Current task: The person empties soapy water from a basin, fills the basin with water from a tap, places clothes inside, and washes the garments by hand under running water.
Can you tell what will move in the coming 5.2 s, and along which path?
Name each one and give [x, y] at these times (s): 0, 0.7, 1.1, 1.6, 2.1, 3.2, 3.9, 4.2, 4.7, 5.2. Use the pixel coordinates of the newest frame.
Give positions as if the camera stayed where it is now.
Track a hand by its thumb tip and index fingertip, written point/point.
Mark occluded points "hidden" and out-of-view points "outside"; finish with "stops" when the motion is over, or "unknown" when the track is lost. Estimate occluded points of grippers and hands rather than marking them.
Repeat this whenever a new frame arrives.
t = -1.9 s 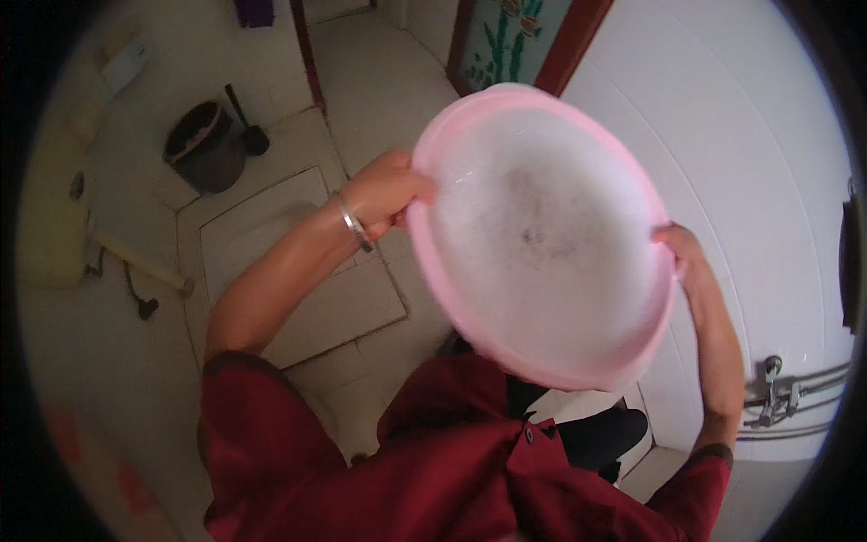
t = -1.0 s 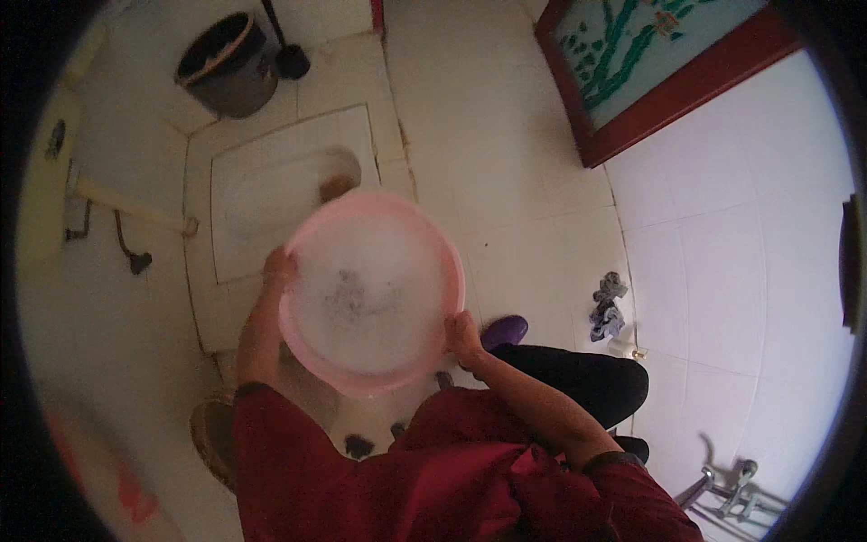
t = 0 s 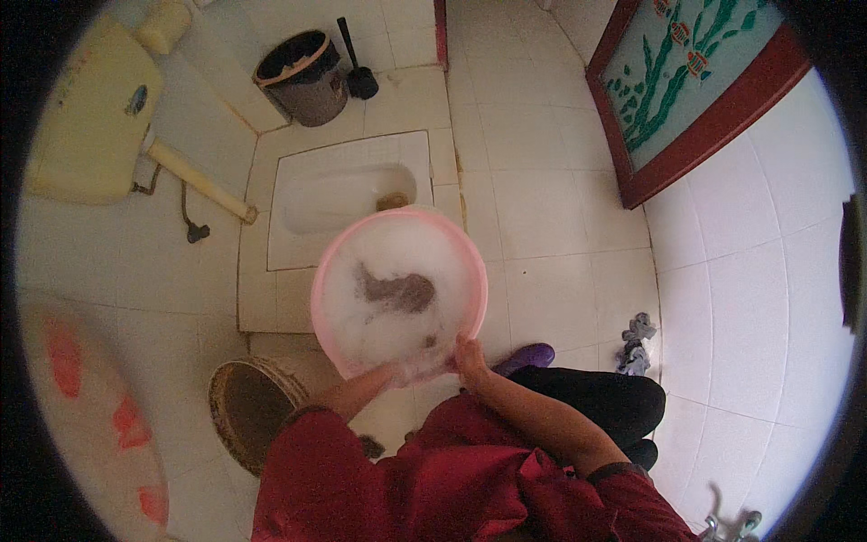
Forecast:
large pink basin: [400, 295] [379, 277] [376, 277] [380, 270] [378, 268] [383, 268] [383, 260] [392, 276] [401, 289] [376, 256]
left hand: [451, 371]/[461, 351] [383, 351]/[400, 333] [383, 337]/[410, 316] [382, 325]/[381, 318] [381, 306]/[378, 302] [385, 317]/[394, 305] [366, 268]/[366, 262] [408, 325]/[414, 310] [424, 365]/[435, 349] [340, 264]/[345, 253]
right hand: [456, 336]/[451, 342] [422, 320]/[419, 320] [422, 312]/[416, 312] [441, 308]/[438, 304] [463, 299]/[458, 298] [473, 301]/[470, 298] [471, 301]/[468, 299] [500, 288]/[498, 286] [520, 292]/[519, 289] [498, 294]/[499, 289]

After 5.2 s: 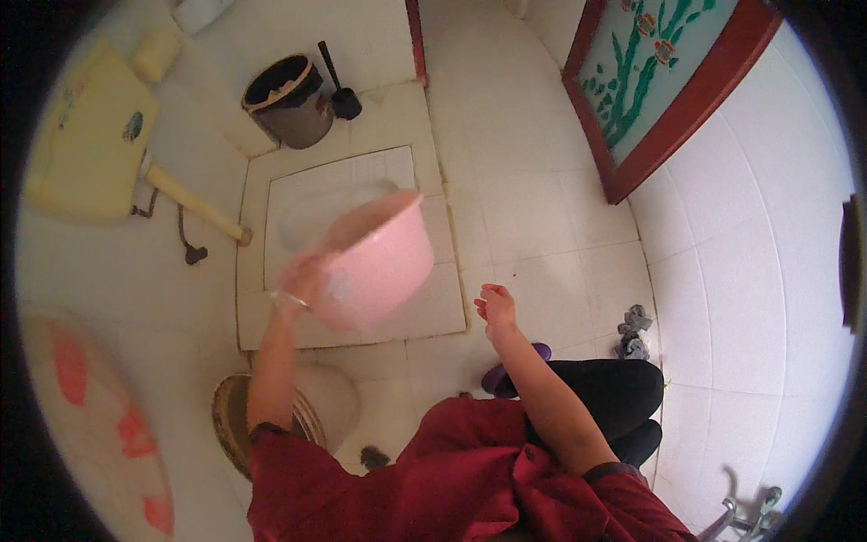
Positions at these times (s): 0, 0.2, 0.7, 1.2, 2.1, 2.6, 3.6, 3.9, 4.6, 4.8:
large pink basin: [363, 260] [368, 248] [385, 283] [384, 284] [319, 177] [355, 129] [689, 487] [687, 486] [656, 478] [655, 483]
left hand: [329, 270]/[333, 259] [333, 240]/[341, 226] [407, 353]/[417, 336] [399, 357]/[402, 341] [260, 193]/[255, 187] [302, 121]/[297, 117] [661, 500]/[669, 500] [652, 492]/[654, 494] [613, 425]/[620, 415] [644, 438]/[636, 429]
right hand: [484, 290]/[484, 286] [484, 288]/[482, 284] [482, 289]/[480, 286] [487, 292]/[486, 292] [547, 254]/[543, 253] [726, 387]/[724, 384] [744, 523]/[738, 520] [677, 521]/[670, 527] [645, 523]/[645, 526] [639, 535]/[640, 533]

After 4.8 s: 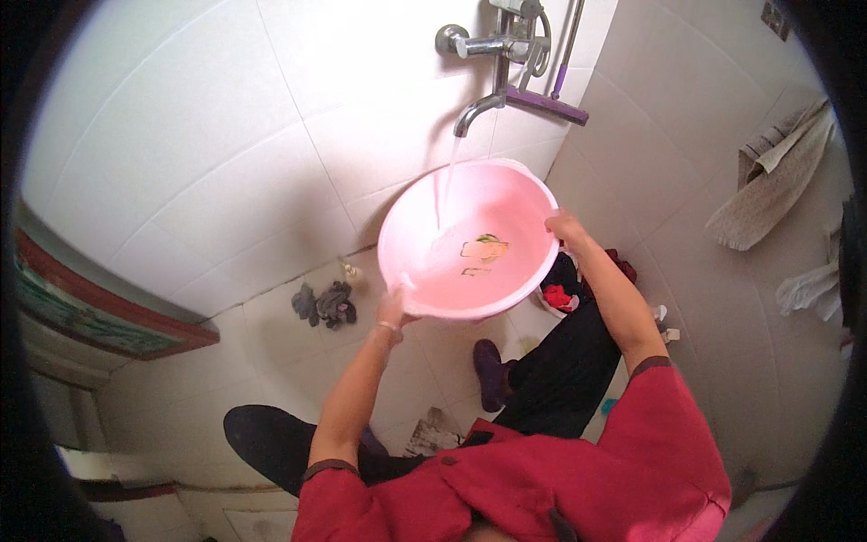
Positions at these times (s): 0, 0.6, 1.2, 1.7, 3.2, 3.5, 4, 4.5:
large pink basin: [469, 240] [486, 242] [488, 245] [418, 246] [528, 201] [546, 204] [491, 233] [449, 258]
left hand: [408, 286]/[406, 291] [432, 296]/[432, 292] [430, 301]/[433, 293] [355, 263]/[353, 252] [414, 329]/[412, 324] [411, 327]/[412, 323] [406, 329]/[407, 324] [363, 352]/[365, 349]
right hand: [547, 223]/[546, 219] [557, 218]/[557, 218] [562, 222]/[561, 222] [507, 241]/[504, 238] [558, 193]/[567, 187] [570, 191]/[579, 184] [551, 208]/[551, 204] [494, 242]/[499, 238]

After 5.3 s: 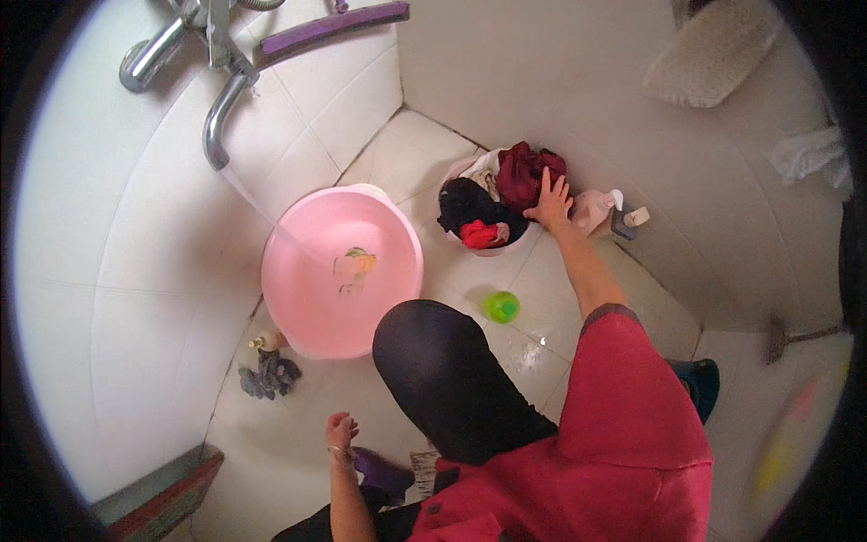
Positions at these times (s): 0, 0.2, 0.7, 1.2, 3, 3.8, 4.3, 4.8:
small pale pink basin: [488, 207] [488, 207] [488, 207] [488, 207] [327, 249] [261, 283] [251, 249] [291, 216]
maroon garment: [530, 178] [528, 177] [431, 166] [332, 290] hidden hidden hidden hidden
bundle of mixed clothes: [480, 205] [480, 205] [480, 205] [480, 205] [322, 307] [326, 314] stops
left hand: [347, 418]/[346, 414] [349, 421]/[349, 418] [350, 421]/[350, 417] [347, 428]/[346, 425] [348, 387]/[348, 383] [355, 394]/[356, 389] [354, 397]/[354, 393] [336, 378]/[337, 372]
right hand: [530, 211]/[548, 168] [525, 203]/[541, 168] [454, 168]/[447, 150] [508, 238]/[509, 242] [340, 169]/[334, 152] [271, 208]/[264, 188] [296, 190]/[293, 185] [354, 144]/[355, 143]

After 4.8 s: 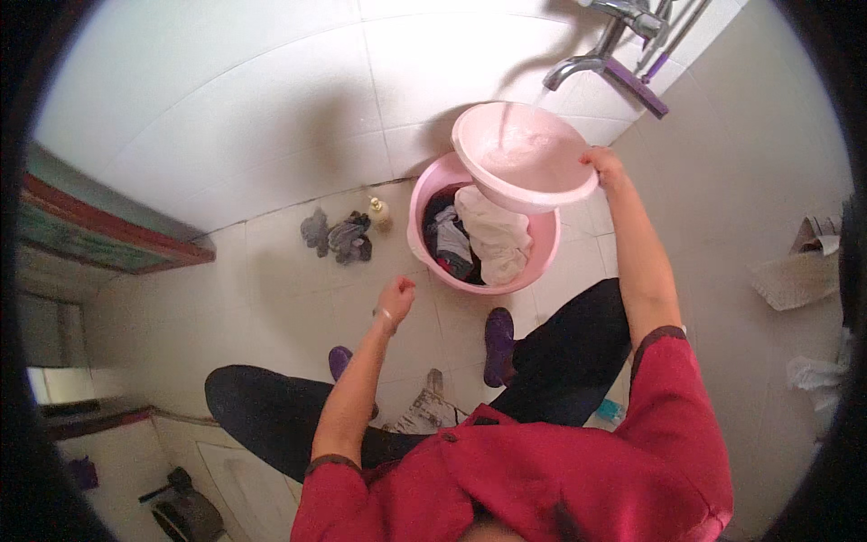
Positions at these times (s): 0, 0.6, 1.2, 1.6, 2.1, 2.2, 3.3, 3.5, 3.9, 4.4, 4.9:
small pale pink basin: [524, 156] [450, 183] [511, 180] [490, 158] [499, 137] [517, 130] [490, 123] [485, 123] [483, 142] [539, 156] [535, 185]
left hand: [410, 288]/[412, 284] [406, 243]/[409, 237] [357, 225]/[353, 208] [324, 265]/[327, 240] [330, 286]/[332, 259] [330, 289]/[332, 263] [333, 297]/[334, 276] [338, 297]/[340, 276] [336, 296]/[338, 275] [343, 298]/[346, 275] [338, 309]/[340, 287]
right hand: [580, 157]/[580, 157] [514, 164]/[512, 132] [553, 152]/[557, 133] [525, 129]/[534, 117] [541, 120]/[537, 119] [554, 121]/[550, 119] [535, 140]/[528, 141] [544, 118]/[549, 113] [536, 139]/[534, 138] [584, 162]/[586, 164] [574, 149]/[577, 146]

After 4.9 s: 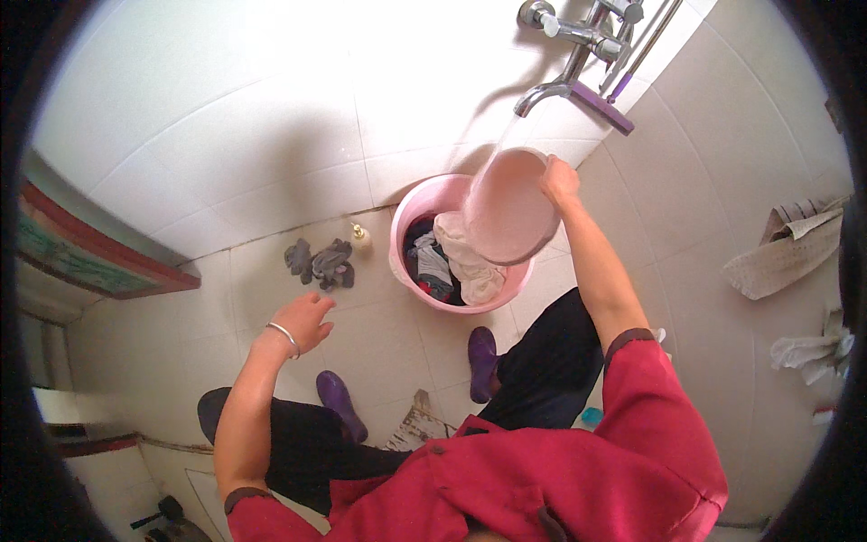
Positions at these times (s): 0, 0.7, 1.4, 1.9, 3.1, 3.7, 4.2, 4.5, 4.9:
small pale pink basin: [512, 206] [480, 170] [476, 164] [485, 168] [506, 192] [455, 171] [486, 190] [520, 207] [582, 218]
right hand: [547, 170]/[551, 167] [516, 150]/[517, 137] [516, 169]/[507, 168] [537, 179]/[535, 171] [532, 166]/[528, 151] [498, 143]/[503, 135] [537, 175]/[541, 171] [556, 172]/[559, 166] [616, 213]/[627, 204]

